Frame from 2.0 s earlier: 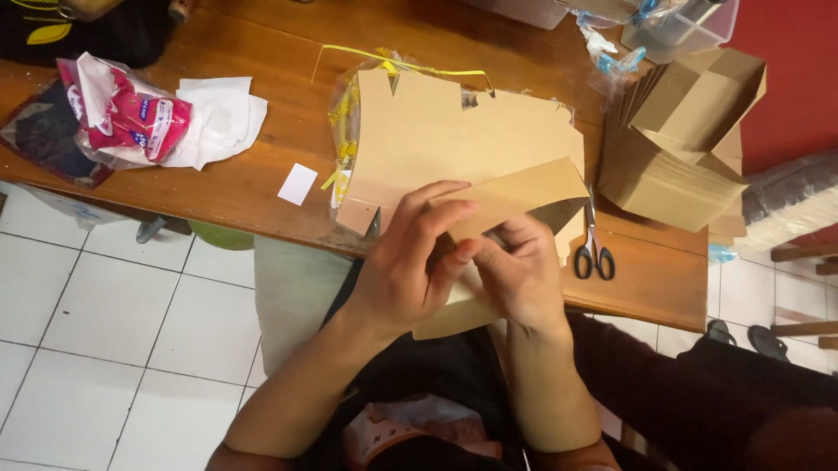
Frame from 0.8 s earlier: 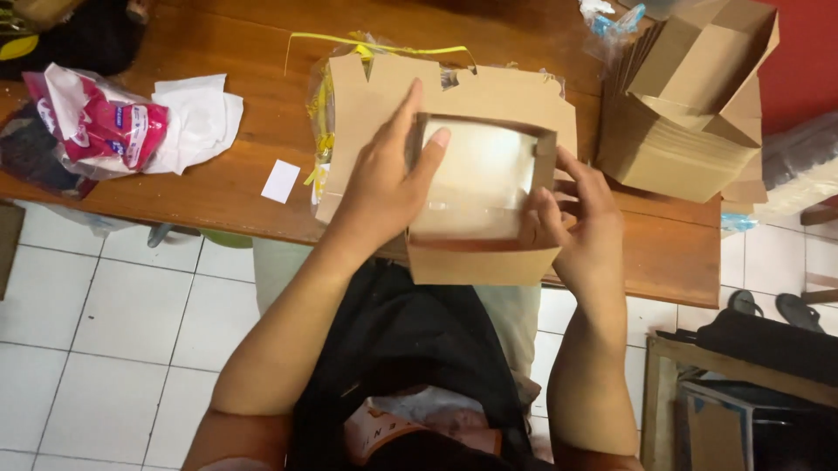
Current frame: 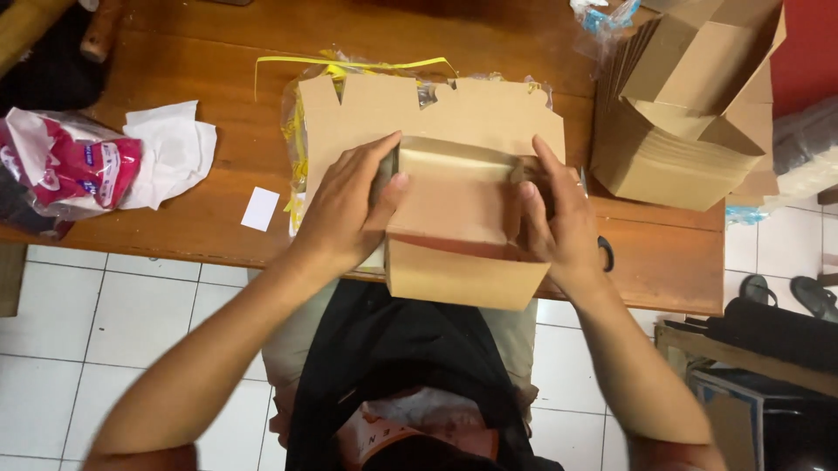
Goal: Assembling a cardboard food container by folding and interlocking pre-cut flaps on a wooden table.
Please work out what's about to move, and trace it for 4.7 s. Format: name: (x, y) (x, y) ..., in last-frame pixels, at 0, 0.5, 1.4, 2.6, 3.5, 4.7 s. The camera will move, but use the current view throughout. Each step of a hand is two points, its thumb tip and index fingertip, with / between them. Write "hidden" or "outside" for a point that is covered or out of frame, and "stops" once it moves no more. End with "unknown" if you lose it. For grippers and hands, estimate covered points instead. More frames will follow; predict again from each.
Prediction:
folded brown cardboard food box: (461, 222) (455, 237) (451, 243) (447, 248) (453, 237) (486, 279)
left hand: (401, 183)/(400, 134) (389, 198)/(393, 161) (401, 211)/(408, 163) (404, 216)/(406, 167) (417, 198)/(412, 145) (414, 259)/(425, 226)
right hand: (530, 188)/(539, 142) (502, 191)/(512, 172) (508, 207)/(503, 165) (477, 216)/(478, 174) (467, 190)/(466, 150) (532, 262)/(527, 236)

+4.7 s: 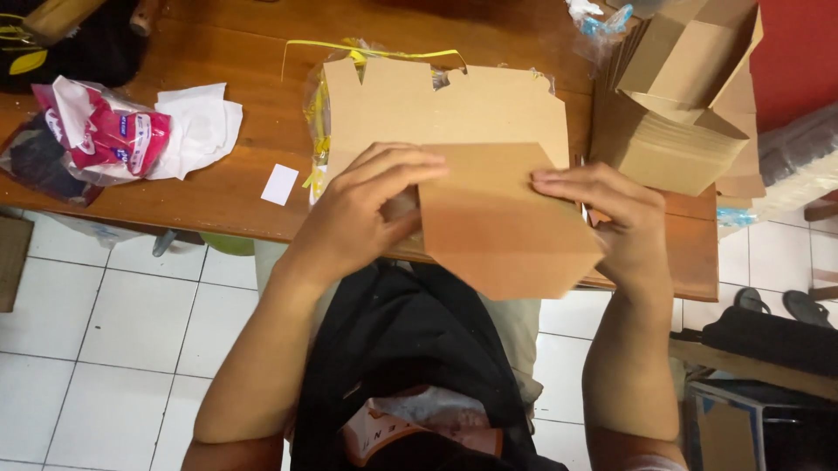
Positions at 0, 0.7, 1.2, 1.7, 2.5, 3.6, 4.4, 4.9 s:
folded brown cardboard food box: (504, 216) (501, 162) (661, 133) (669, 95) (649, 158) (697, 78) stops
pre-cut cardboard box blank: (443, 124) (443, 124) (443, 124) (443, 124) (443, 124) (443, 124) (443, 124) (452, 149)
stack of nested cardboard boxes: (672, 131) (672, 131) (672, 131) (672, 131) (668, 162) (676, 141) stops
left hand: (434, 208)/(447, 174) (459, 175)/(426, 141) (658, 147)/(657, 67) (665, 89)/(644, 50) (618, 177)/(625, 123) (433, 169)/(390, 115) (428, 174)/(391, 121) (377, 235)/(386, 193)
right hand: (543, 213)/(539, 187) (535, 189)/(568, 196) (779, 138)/(790, 150) (795, 98)/(801, 60) (729, 211)/(770, 148) (691, 180)/(725, 148) (425, 237)/(439, 202) (422, 238)/(432, 200)

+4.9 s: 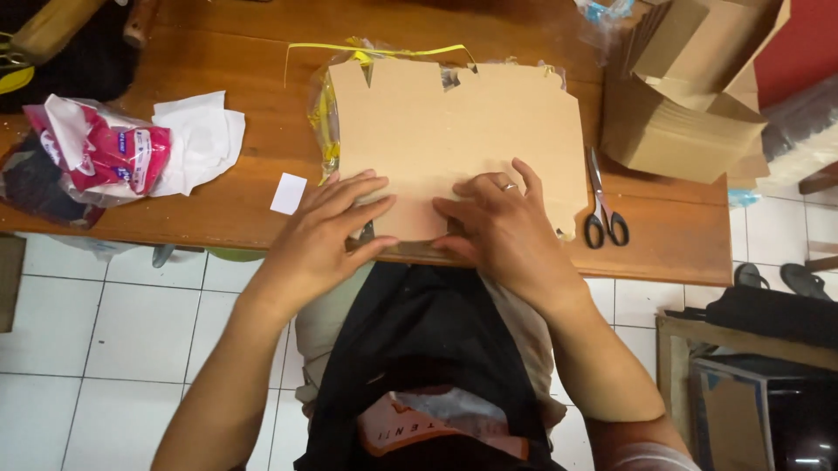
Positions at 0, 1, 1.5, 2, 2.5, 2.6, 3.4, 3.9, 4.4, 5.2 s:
pre-cut cardboard box blank: (458, 150) (454, 131) (452, 133) (452, 140) (454, 145) stops
left hand: (390, 247)/(396, 204) (383, 192)/(398, 186) (391, 193)/(410, 185) (395, 220)/(415, 194) (422, 162)/(421, 147) (424, 164)/(421, 151) (426, 165)/(422, 148) (427, 168)/(420, 148) (422, 165)/(396, 109) (369, 107)/(366, 56)
right hand: (435, 247)/(443, 207) (427, 204)/(415, 185) (424, 194)/(420, 141) (429, 195)/(459, 105) (424, 121)/(439, 72) (410, 110)/(425, 62) (404, 112)/(424, 61) (382, 84)/(426, 89) (426, 143)/(411, 106) (405, 160)/(401, 105)

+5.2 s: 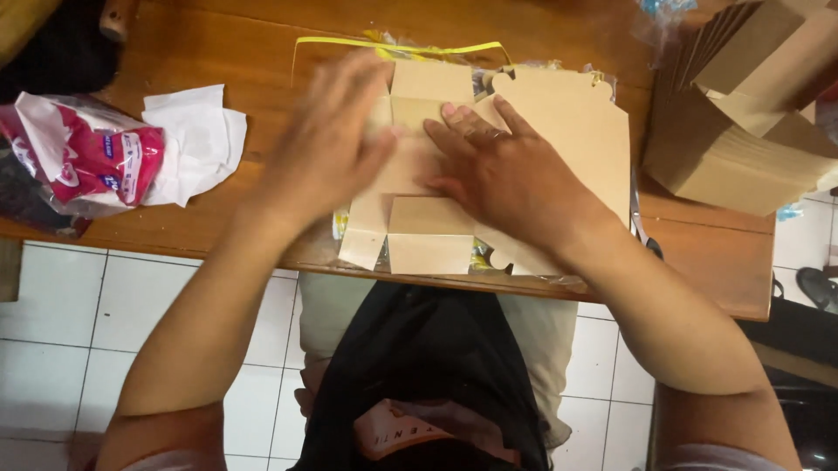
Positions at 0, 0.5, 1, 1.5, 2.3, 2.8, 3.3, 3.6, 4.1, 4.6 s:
left hand: (393, 129)/(392, 68) (377, 127)/(369, 114) (373, 167)/(380, 117) (355, 278)/(370, 210) (376, 218)/(344, 190) (368, 210)/(347, 180) (440, 221)/(455, 208) (450, 219)/(461, 211) (424, 230)/(483, 203) (504, 299)/(491, 229)
right hand: (430, 187)/(429, 123) (424, 231)/(433, 123) (423, 230)/(423, 127) (424, 232)/(420, 126) (424, 230)/(420, 130) (441, 223)/(434, 129) (488, 283)/(496, 229) (503, 266)/(503, 235) (493, 237)/(483, 229) (494, 234)/(522, 147)

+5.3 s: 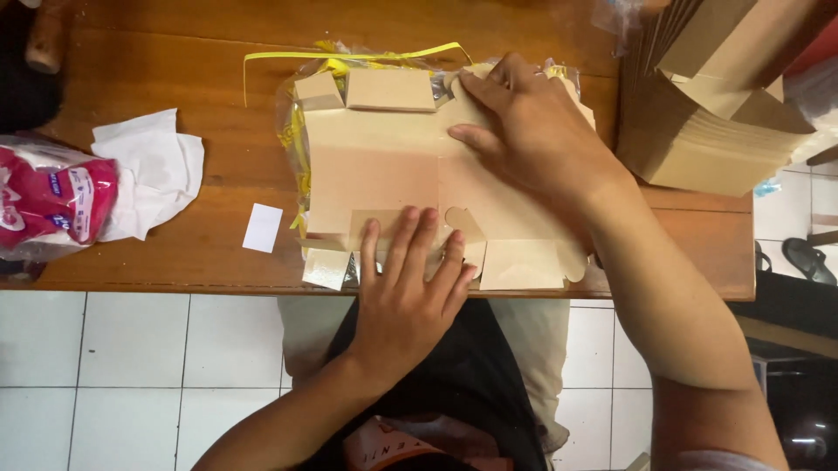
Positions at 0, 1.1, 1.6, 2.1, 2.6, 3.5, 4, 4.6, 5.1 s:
pre-cut cardboard box blank: (445, 170) (443, 173) (444, 177) (458, 194) (459, 186) (461, 188) (442, 193) (450, 194) (445, 188)
left hand: (473, 266)/(460, 241) (470, 266)/(457, 239) (469, 265)/(455, 244) (471, 283)/(452, 260) (489, 239)/(474, 210) (523, 219)/(551, 170) (493, 197)/(505, 151) (501, 310)/(514, 267) (489, 235)/(522, 221)
right hand: (455, 133)/(461, 77) (471, 115)/(471, 83) (440, 168)/(449, 123) (484, 182)/(474, 143) (545, 174)/(555, 114) (562, 215)/(567, 188) (548, 250)/(566, 232) (534, 295)/(533, 266) (519, 256)/(532, 218)

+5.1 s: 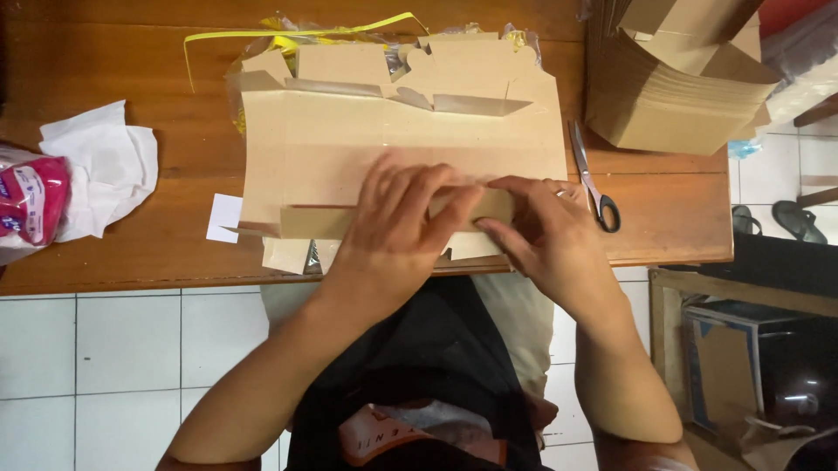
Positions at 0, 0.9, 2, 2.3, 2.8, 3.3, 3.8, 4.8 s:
pre-cut cardboard box blank: (399, 160) (403, 164) (398, 162) (399, 162) (382, 143) (378, 144) (380, 149) (377, 132)
left hand: (446, 205)/(475, 187) (455, 224)/(491, 173) (502, 286)/(488, 233) (498, 293)/(483, 231) (429, 260)/(429, 258) (431, 256)/(431, 252) (416, 239)/(432, 250) (419, 223)/(339, 172)
right hand: (482, 226)/(493, 187) (505, 269)/(513, 227) (510, 237)/(560, 168) (538, 245)/(585, 152) (502, 147)/(514, 96) (516, 154)/(530, 158) (474, 178)/(502, 167) (481, 163)/(501, 146)

